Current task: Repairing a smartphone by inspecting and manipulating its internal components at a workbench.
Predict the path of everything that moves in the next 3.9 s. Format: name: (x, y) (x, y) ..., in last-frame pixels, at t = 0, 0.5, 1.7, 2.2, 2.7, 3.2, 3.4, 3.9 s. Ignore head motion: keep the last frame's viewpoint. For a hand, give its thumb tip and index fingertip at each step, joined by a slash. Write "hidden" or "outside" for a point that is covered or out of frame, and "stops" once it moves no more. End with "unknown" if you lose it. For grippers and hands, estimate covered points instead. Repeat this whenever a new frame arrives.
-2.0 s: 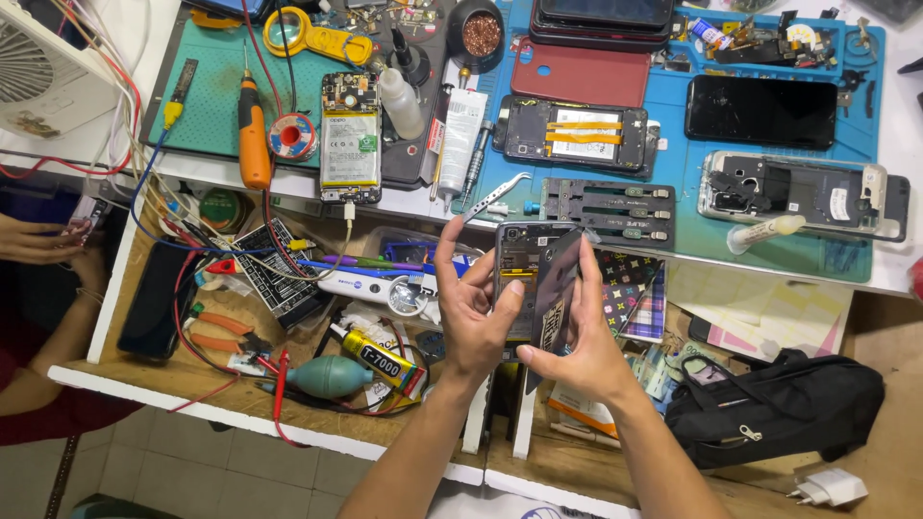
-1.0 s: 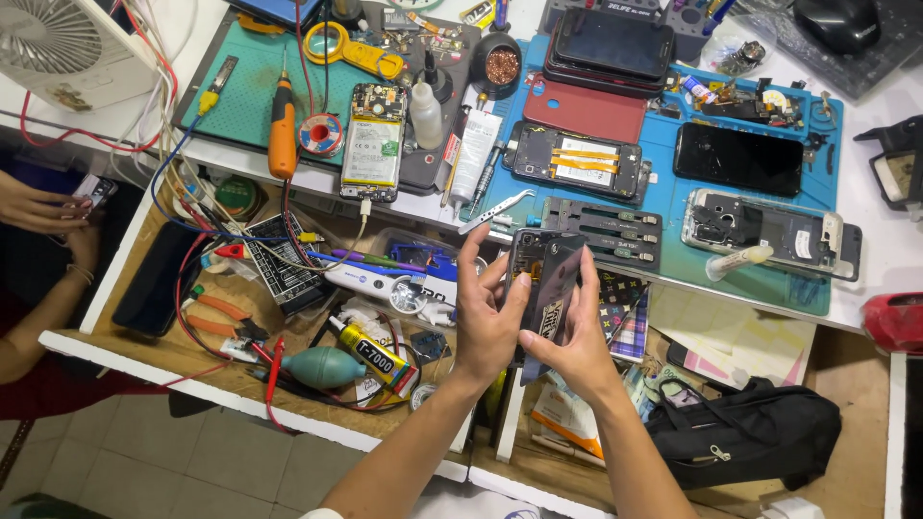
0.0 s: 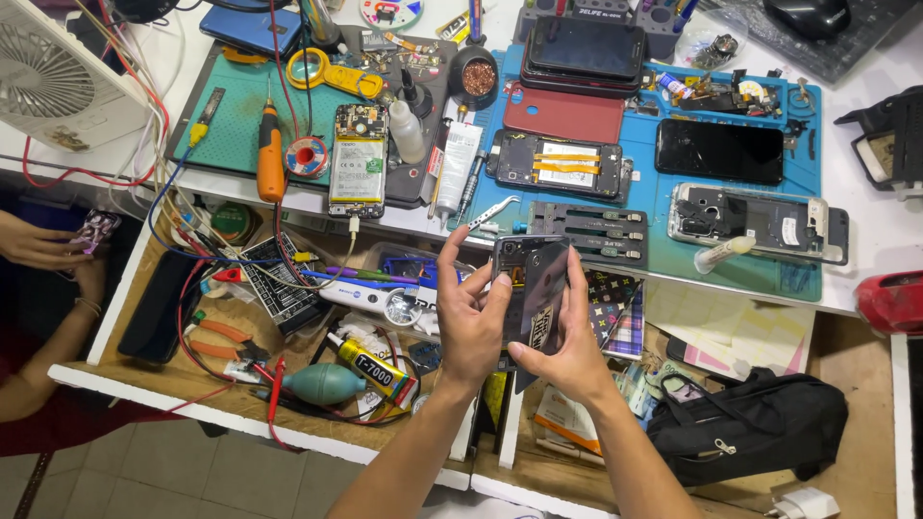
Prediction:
right hand: (510, 352)/(573, 249) (506, 354)/(569, 249) (508, 354)/(569, 250) (514, 349)/(574, 248) (511, 351)/(568, 252) (517, 339)/(567, 250) (513, 343)/(562, 248) (521, 335)/(572, 248)

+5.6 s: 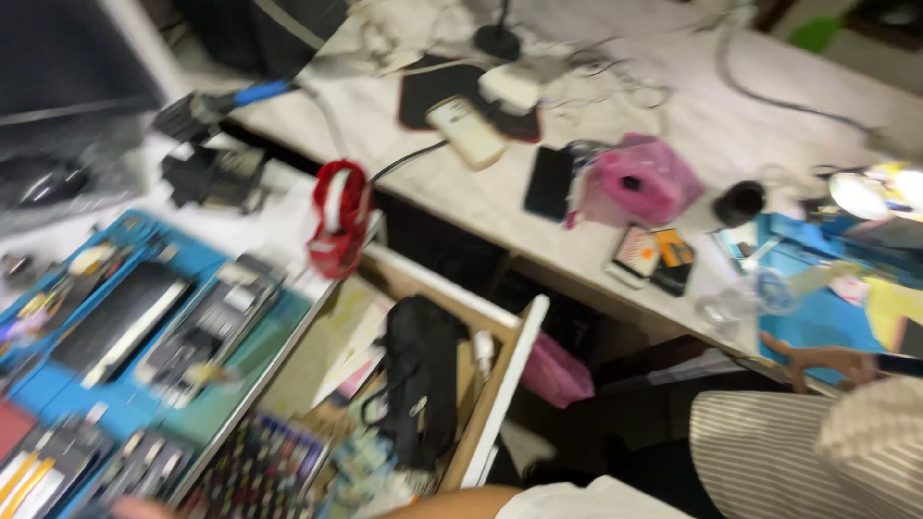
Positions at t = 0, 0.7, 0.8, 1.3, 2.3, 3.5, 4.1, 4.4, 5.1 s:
left hand: outside/(132, 490) outside outside outside outside outside outside outside outside
right hand: (163, 503)/(160, 440) outside outside outside outside outside outside outside outside

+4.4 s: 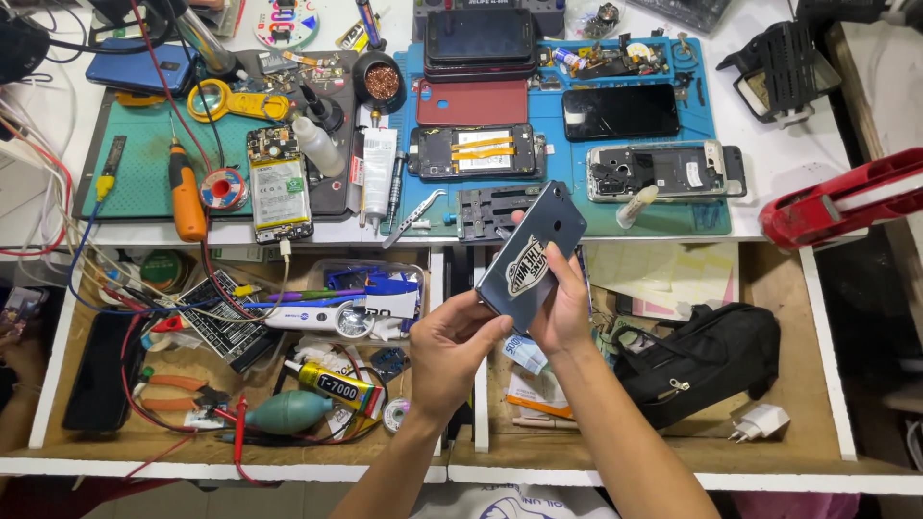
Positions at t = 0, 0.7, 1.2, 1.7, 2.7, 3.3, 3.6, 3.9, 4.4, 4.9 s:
dark smartphone: (531, 261) (513, 267) (515, 255) (518, 255) (504, 279) (472, 307) (465, 300) (466, 301) (557, 310) (654, 320)
dark phone back cover with sticker: (531, 258) (513, 265) (518, 251) (522, 249) hidden hidden hidden hidden hidden hidden
left hand: (514, 319)/(501, 290) (473, 307)/(430, 258) (491, 309)/(494, 265) (489, 297)/(496, 257) (484, 317)/(496, 302) (452, 280)/(455, 262) (442, 275)/(445, 265) (438, 276)/(442, 267) unknown
right hand: (546, 245)/(537, 215) (518, 266)/(529, 231) (517, 261)/(532, 233) (505, 267)/(533, 228) (497, 277)/(464, 265) (462, 311)/(452, 301) (477, 333)/(455, 301) (468, 341)/(449, 304) unknown

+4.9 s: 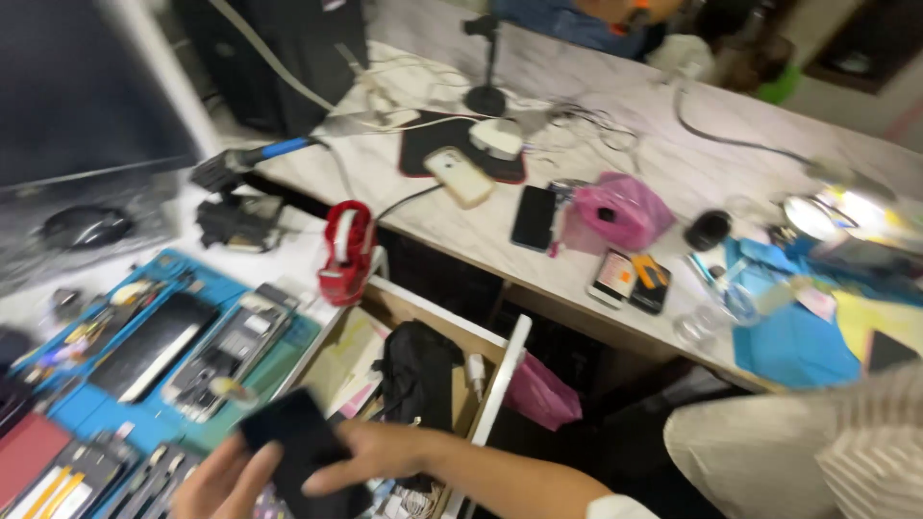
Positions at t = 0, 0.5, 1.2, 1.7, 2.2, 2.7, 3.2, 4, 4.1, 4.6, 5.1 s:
dark smartphone: (306, 458) (485, 337) (495, 328) (448, 306) (404, 258) (386, 252) (389, 254) (318, 395) (310, 408) (304, 422) (326, 411)
strip of clear tape: hidden hidden hidden hidden (332, 291) (344, 277) (343, 286) (281, 499) (282, 508) (305, 508) (316, 503)
left hand: (290, 441)/(291, 410) (317, 267)/(313, 282) (339, 262)/(338, 270) (334, 273)/(335, 279) (337, 287)/(339, 290) (352, 282)/(351, 287) (355, 295)/(356, 299) (263, 511)/(265, 514) (270, 516)/outside (294, 518)/outside (257, 510)/(248, 483)
right hand: (315, 480)/(303, 467) (487, 338)/(466, 327) (495, 326)/(478, 303) (447, 303)/(430, 293) (403, 253)/(394, 250) (379, 244)/(367, 247) (385, 243)/(369, 244) (313, 403)/(292, 384) (303, 420)/(283, 399) (295, 435)/(273, 422) (319, 421)/(292, 407)

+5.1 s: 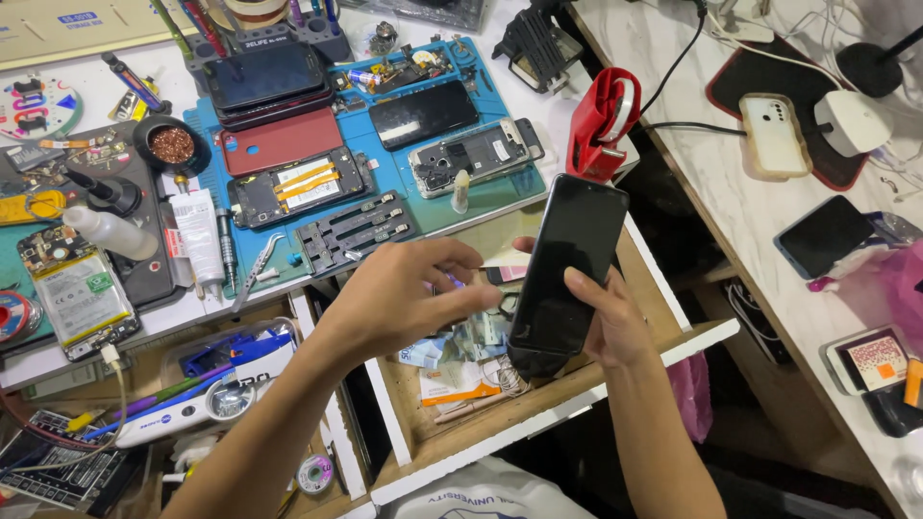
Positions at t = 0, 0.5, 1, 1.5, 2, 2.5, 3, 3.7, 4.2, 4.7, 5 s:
dark smartphone: (568, 265) (573, 268) (581, 268) (585, 277) (579, 284) (559, 295) (531, 315) (575, 290) (584, 274) (649, 274) (648, 291)
strip of clear tape: (512, 329) (509, 339) (510, 324) (511, 323) (514, 344) (513, 356) (503, 382) hidden hidden hidden hidden
left hand: (496, 299)/(478, 272) (501, 329)/(504, 331) (498, 326)/(482, 265) (502, 330)/(501, 300) (510, 337)/(509, 338) (510, 351)/(508, 359) (500, 370)/(490, 394) (503, 321)/(497, 277) (525, 302)/(480, 246) (677, 256)/(674, 159) (629, 139)/(609, 149)
right hand: (561, 269)/(539, 240) (575, 281)/(552, 252) (578, 275)/(565, 253) (582, 274)/(566, 266) (587, 292)/(570, 283) (566, 301)/(546, 299) (537, 315)/(512, 318) (562, 287)/(572, 278) (597, 304)/(571, 270) (636, 285)/(634, 256) (677, 275)/(670, 250)

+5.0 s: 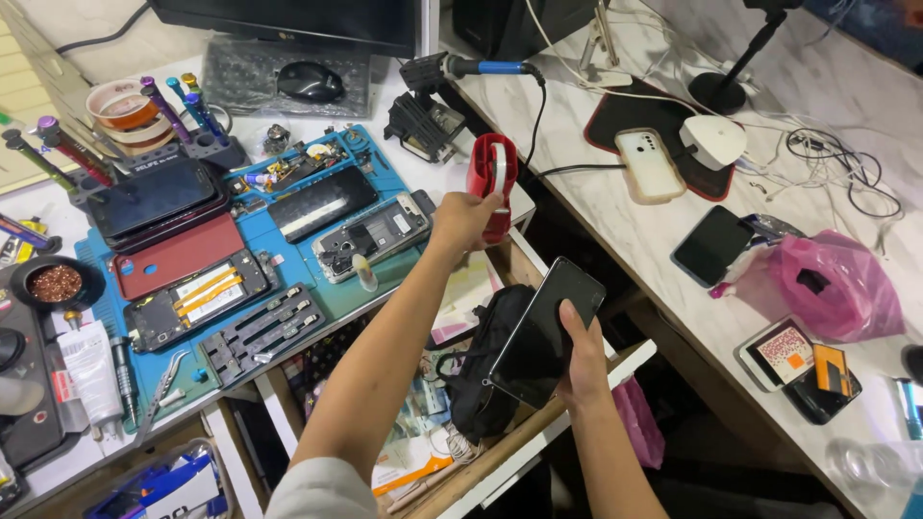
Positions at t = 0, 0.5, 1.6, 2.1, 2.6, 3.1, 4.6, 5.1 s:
dark smartphone: (547, 333) (554, 332) (542, 340) (550, 371) (510, 415) (496, 389) (465, 407) (480, 407)
strip of clear tape: hidden hidden hidden (491, 319) (454, 328) (424, 338) (433, 348) (434, 356)
left hand: (503, 195)/(493, 205) (489, 195)/(489, 197) (475, 218)/(466, 218) (485, 312)/(483, 316) (456, 349)/(443, 313) (412, 326)/(420, 325) (432, 359)/(424, 357) (420, 357)/(427, 351)
right hand: (566, 313)/(560, 289) (570, 311)/(567, 288) (554, 316)/(546, 292) (549, 339)/(525, 303) (526, 376)/(489, 346) (518, 363)/(488, 316) (456, 382)/(444, 352) (476, 381)/(467, 357)

